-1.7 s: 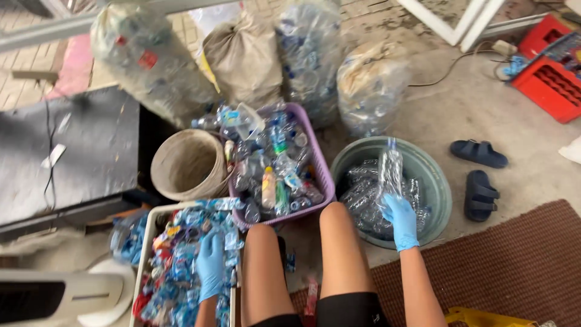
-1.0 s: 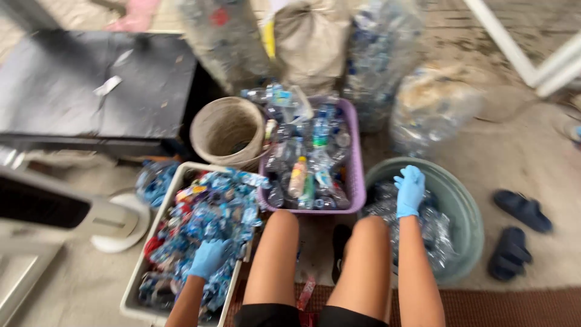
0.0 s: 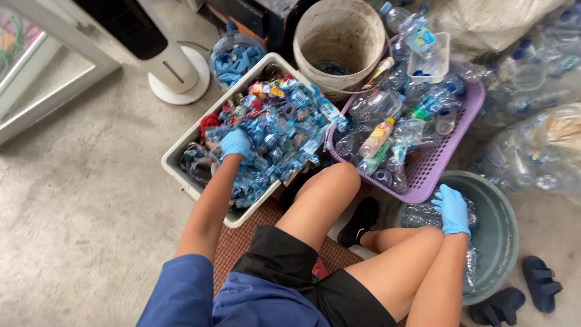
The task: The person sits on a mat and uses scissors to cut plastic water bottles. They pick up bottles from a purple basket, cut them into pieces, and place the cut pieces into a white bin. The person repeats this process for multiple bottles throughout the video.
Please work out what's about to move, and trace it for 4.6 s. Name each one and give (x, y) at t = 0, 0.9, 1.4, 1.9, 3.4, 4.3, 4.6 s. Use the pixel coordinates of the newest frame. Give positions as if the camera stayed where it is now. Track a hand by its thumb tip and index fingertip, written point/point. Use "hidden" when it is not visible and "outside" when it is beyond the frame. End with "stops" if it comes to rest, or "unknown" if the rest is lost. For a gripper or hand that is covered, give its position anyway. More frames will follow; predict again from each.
black-handled scissors: hidden (232, 142) (232, 124) (311, 103) (514, 190) (542, 198) (531, 186)
left hand: (250, 140)/(244, 139) (238, 137)/(235, 136) (240, 113)/(238, 104) (299, 81)/(301, 70) (358, 143)/(356, 137) (439, 123)/(439, 118) (443, 113)/(452, 105)
right hand: (443, 183)/(444, 186) (441, 189)/(435, 190) (439, 187)/(436, 189) (380, 152)/(376, 142) (503, 212)/(497, 214) (536, 207)/(525, 209) (523, 195)/(514, 194)

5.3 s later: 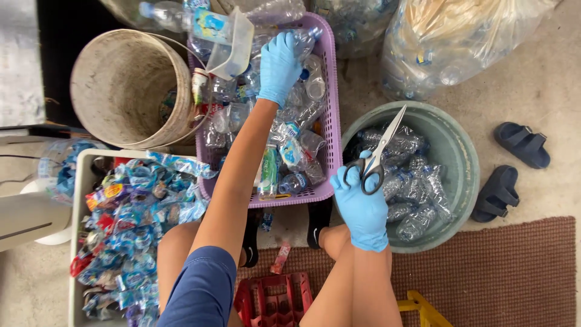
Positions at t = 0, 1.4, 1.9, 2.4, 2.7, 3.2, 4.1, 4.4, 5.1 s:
black-handled scissors: (377, 155) (309, 197) (239, 310) (230, 309) (230, 309) (233, 307) (236, 306) (239, 309) (242, 302)
clear plastic bottle with blue neck ring: (292, 45) (216, 205) (200, 230) (203, 230) (210, 217) (208, 237) (222, 203) (211, 247) (221, 215)
blue plastic bottle label: hidden (218, 207) (202, 229) (205, 229) (213, 218) (212, 239) (224, 207) (215, 250) (225, 217)
left hand: (299, 56)/(289, 37) (193, 194)/(218, 199) (177, 225)/(208, 213) (181, 220)/(209, 205) (191, 212)/(213, 199) (201, 235)/(210, 218) (208, 210)/(213, 192) (212, 251)/(212, 224) (212, 223)/(214, 203)
right hand: (363, 180)/(365, 164) (300, 217)/(302, 196) outside/(235, 320) (234, 325)/(225, 318) (233, 325)/(224, 316) (233, 326)/(230, 317) (236, 323)/(234, 317) (237, 325)/(237, 317) (240, 316)/(237, 310)

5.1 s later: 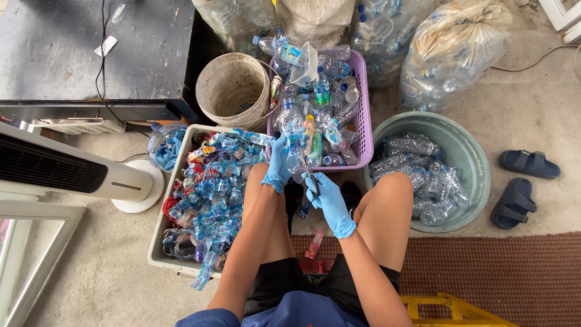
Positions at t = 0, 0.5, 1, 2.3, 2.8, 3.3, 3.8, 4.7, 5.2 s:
black-handled scissors: (308, 171) (307, 172) (305, 173) (309, 170) (309, 170) (316, 163) (297, 147) (183, 198) (188, 199)
clear plastic bottle with blue neck ring: (292, 136) (291, 138) (292, 140) (295, 141) (300, 144) (294, 144) (282, 152) (186, 219) (185, 236)
blue plastic bottle label: (294, 138) (293, 140) (294, 141) (298, 141) (302, 144) (297, 145) (284, 149) (188, 215) (189, 220)
left hand: (287, 138)/(288, 130) (291, 134)/(291, 128) (297, 136)/(298, 129) (295, 136)/(304, 128) (308, 137)/(307, 130) (302, 137)/(303, 129) (284, 149)/(288, 140) (183, 225)/(185, 212) (187, 247)/(188, 224)
right hand: (306, 180)/(303, 178) (306, 182)/(307, 180) (305, 187)/(306, 181) (306, 181)/(306, 178) (308, 180)/(306, 174) (307, 172)/(310, 163) (287, 161)/(293, 148) (191, 215)/(190, 207) (189, 215)/(190, 206)

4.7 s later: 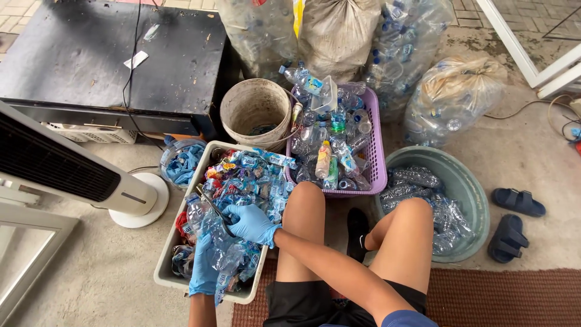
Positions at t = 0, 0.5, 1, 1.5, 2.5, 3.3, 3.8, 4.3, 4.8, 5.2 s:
black-handled scissors: (216, 208) (217, 210) (213, 211) hidden hidden hidden hidden hidden hidden (217, 225)
clear plastic bottle with blue neck ring: (211, 232) (208, 249) (202, 286) (195, 323) (213, 301) (294, 201) (475, 185) (430, 194) hidden hidden
blue plastic bottle label: (216, 227) (215, 232) (214, 229) (215, 212) hidden hidden hidden hidden hidden hidden
left hand: (209, 237)/(208, 225) (212, 261)/(210, 237) (211, 286)/(197, 262) (194, 322)/(194, 315) (213, 297)/(214, 287) (291, 205)/(277, 185) (336, 194)/(328, 184) (232, 255)/(229, 245) (235, 232)/(239, 234) (226, 230)/(219, 234)
right hand: (224, 226)/(221, 218) (218, 226)/(217, 218) (209, 224)/(207, 214) (216, 208)/(215, 213) (239, 224)/(241, 230) (294, 235)/(292, 205) (452, 195)/(446, 189) (437, 192)/(432, 203) (372, 155)/(370, 152) (368, 165)/(365, 166)

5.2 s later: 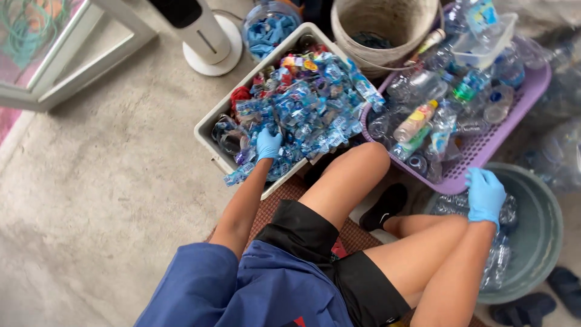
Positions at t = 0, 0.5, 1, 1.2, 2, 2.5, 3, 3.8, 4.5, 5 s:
black-handled scissors: (274, 123) (279, 129) (263, 126) (264, 128) (476, 144) (506, 151) (524, 156) (556, 160) (494, 161) (447, 201)
crumpled clear bottle with blue and yellow label: (441, 134) (441, 134) (441, 134) (441, 134) (441, 134) (441, 134) (444, 133) (437, 133) (451, 118) (437, 126)
left hand: (280, 132)/(272, 131) (284, 139)/(279, 139) (259, 134)/(259, 132) (254, 135)/(251, 128) (456, 146)/(464, 141) (482, 155)/(501, 149) (462, 151)/(454, 148) (448, 146)/(437, 138) (473, 139)/(469, 122) (477, 140)/(466, 114)
right hand: (473, 170)/(468, 169) (463, 168)/(458, 168) (464, 171)/(458, 174) (464, 167)/(457, 170) (469, 161)/(467, 154) (479, 160)/(485, 158) (501, 162)/(502, 162) (531, 153)/(520, 156) (470, 174)/(473, 165) (426, 210)/(424, 216)

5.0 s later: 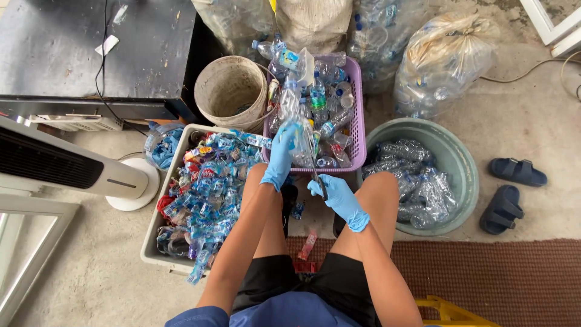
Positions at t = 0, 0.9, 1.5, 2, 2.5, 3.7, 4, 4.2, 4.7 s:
black-handled scissors: (315, 170) (318, 186) (316, 184) (320, 183) (321, 182) (318, 182) (313, 180) (309, 171) (220, 178)
crumpled clear bottle with blue and yellow label: (294, 132) (300, 130) (303, 137) (308, 144) (310, 147) (308, 151) (297, 144) (284, 142) (220, 171)
left hand: (298, 125)/(291, 115) (290, 136)/(287, 121) (288, 142)/(286, 128) (292, 139)/(299, 133) (298, 153)/(298, 139) (295, 156)/(294, 142) (284, 154)/(282, 140) (272, 149)/(266, 143) (220, 191)/(199, 177)
right hand: (308, 184)/(311, 189) (313, 198)/(316, 213) (311, 202)/(318, 213) (315, 197)/(324, 209) (314, 196)/(320, 208) (312, 196)/(319, 206) (306, 196)/(313, 206) (294, 187)/(299, 183) (213, 193)/(216, 185)

